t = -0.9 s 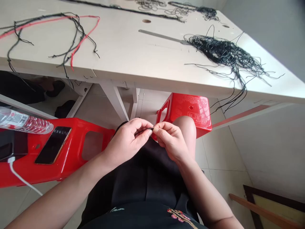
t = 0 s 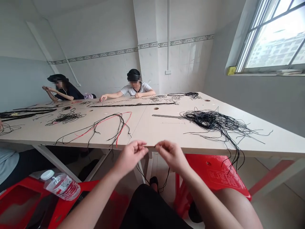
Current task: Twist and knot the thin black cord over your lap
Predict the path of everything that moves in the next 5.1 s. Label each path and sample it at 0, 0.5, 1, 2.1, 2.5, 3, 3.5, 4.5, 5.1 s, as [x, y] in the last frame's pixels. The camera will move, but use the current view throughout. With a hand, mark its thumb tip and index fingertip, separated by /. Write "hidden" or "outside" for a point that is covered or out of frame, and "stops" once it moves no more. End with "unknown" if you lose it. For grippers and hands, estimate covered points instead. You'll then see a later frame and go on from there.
thin black cord: [151, 147] [146, 114] [145, 121] [148, 121] [148, 121] [147, 123] [160, 163] [161, 162] [163, 160]
left hand: [147, 147]/[147, 145] [141, 115]/[141, 113] [137, 121]/[140, 117] [143, 124]/[143, 125] [143, 124]/[143, 125] [147, 126]/[149, 124] [159, 166]/[160, 158] [159, 164]/[161, 163] [160, 163]/[164, 157]
right hand: [156, 146]/[155, 149] [152, 114]/[153, 116] [151, 119]/[151, 122] [152, 120]/[151, 122] [153, 120]/[152, 122] [148, 125]/[149, 128] [164, 158]/[166, 166] [163, 162]/[163, 163] [167, 156]/[167, 164]

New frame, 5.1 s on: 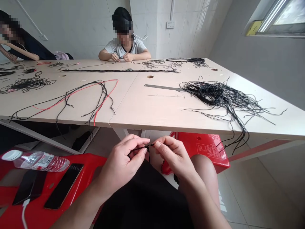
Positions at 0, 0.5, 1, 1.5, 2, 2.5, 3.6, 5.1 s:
thin black cord: [150, 146] [150, 150] [151, 147] [153, 148] [153, 148] [153, 148] [157, 145] [151, 145]
left hand: [146, 149]/[151, 142] [146, 151]/[150, 152] [147, 151]/[148, 154] [149, 150]/[149, 155] [150, 149]/[152, 152] [150, 149]/[154, 153] [154, 148]/[158, 145] [140, 143]/[143, 138]
right hand: [155, 142]/[155, 150] [153, 148]/[153, 158] [158, 146]/[156, 151] [156, 148]/[157, 152] [156, 146]/[158, 154] [155, 148]/[155, 154] [160, 145]/[160, 151] [163, 141]/[165, 147]

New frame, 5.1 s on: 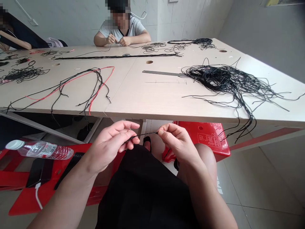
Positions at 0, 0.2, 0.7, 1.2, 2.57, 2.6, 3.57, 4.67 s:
thin black cord: [147, 134] [145, 133] [151, 134] [147, 138] [133, 165] [133, 164] [166, 166] [168, 170]
left hand: [134, 132]/[138, 127] [131, 129]/[137, 127] [148, 136]/[151, 132] [142, 137]/[148, 137] [99, 166]/[99, 171] [99, 165]/[99, 171] [127, 171]/[127, 175] unknown
right hand: [159, 129]/[161, 136] [158, 129]/[160, 137] [155, 136]/[153, 140] [151, 138]/[152, 145] [166, 160]/[167, 166] [168, 160]/[170, 165] [209, 155]/[212, 162] [124, 170]/[119, 163]

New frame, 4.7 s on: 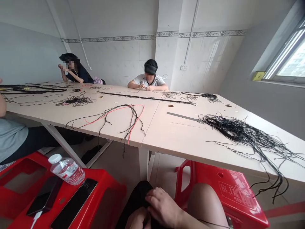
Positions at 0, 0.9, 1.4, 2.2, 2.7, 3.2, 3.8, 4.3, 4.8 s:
thin black cord: [203, 222] [200, 225] [203, 223] [226, 228] outside outside outside outside outside
right hand: [150, 210]/[143, 198] [146, 126]/[141, 125] [149, 127]/[145, 128] [140, 195]/[135, 185] [159, 217]/[158, 221] [165, 222]/[164, 228] outside [170, 225]/[168, 222] [171, 228]/[169, 227]

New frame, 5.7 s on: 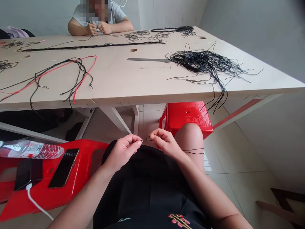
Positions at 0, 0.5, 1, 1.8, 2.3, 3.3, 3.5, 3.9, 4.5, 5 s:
thin black cord: [146, 139] [153, 136] [182, 152] [184, 142] [183, 144] [174, 152] [175, 154] [178, 154] [178, 153] [179, 161]
left hand: [141, 142]/[142, 143] [151, 137]/[153, 138] [168, 149]/[165, 154] [168, 145]/[166, 148] [168, 149]/[167, 152] [169, 154]/[169, 157] [169, 156]/[169, 159] [170, 155]/[169, 158] [169, 155]/[167, 159] [171, 161]/[169, 165]
right hand: [151, 135]/[152, 139] [156, 133]/[157, 138] [199, 153]/[197, 155] [209, 137]/[209, 140] [203, 140]/[202, 137] [180, 158]/[176, 157] [182, 159]/[178, 159] [184, 162]/[184, 158] [185, 161]/[187, 154] [192, 175]/[192, 166]

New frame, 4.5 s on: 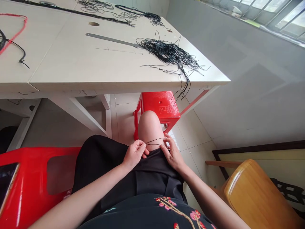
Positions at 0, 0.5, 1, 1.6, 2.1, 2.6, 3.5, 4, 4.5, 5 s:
thin black cord: [155, 141] [156, 148] [156, 143] [149, 144] [149, 141] [149, 141] [145, 138] [146, 135] [146, 129] [144, 125]
left hand: [147, 145]/[145, 148] [149, 149]/[147, 154] [148, 147]/[146, 152] [146, 146]/[145, 149] [146, 143]/[145, 147] [147, 142]/[145, 146] [145, 137]/[144, 140] [146, 134]/[145, 136] [146, 128]/[144, 131] [143, 124]/[142, 127]
right hand: [161, 146]/[162, 140] [167, 157]/[166, 149] [166, 144]/[163, 145] [145, 145]/[151, 128] [146, 143]/[153, 126] [146, 143]/[153, 126] [144, 133]/[153, 118] [144, 127]/[152, 112] [143, 116]/[149, 104] [140, 110]/[146, 99]

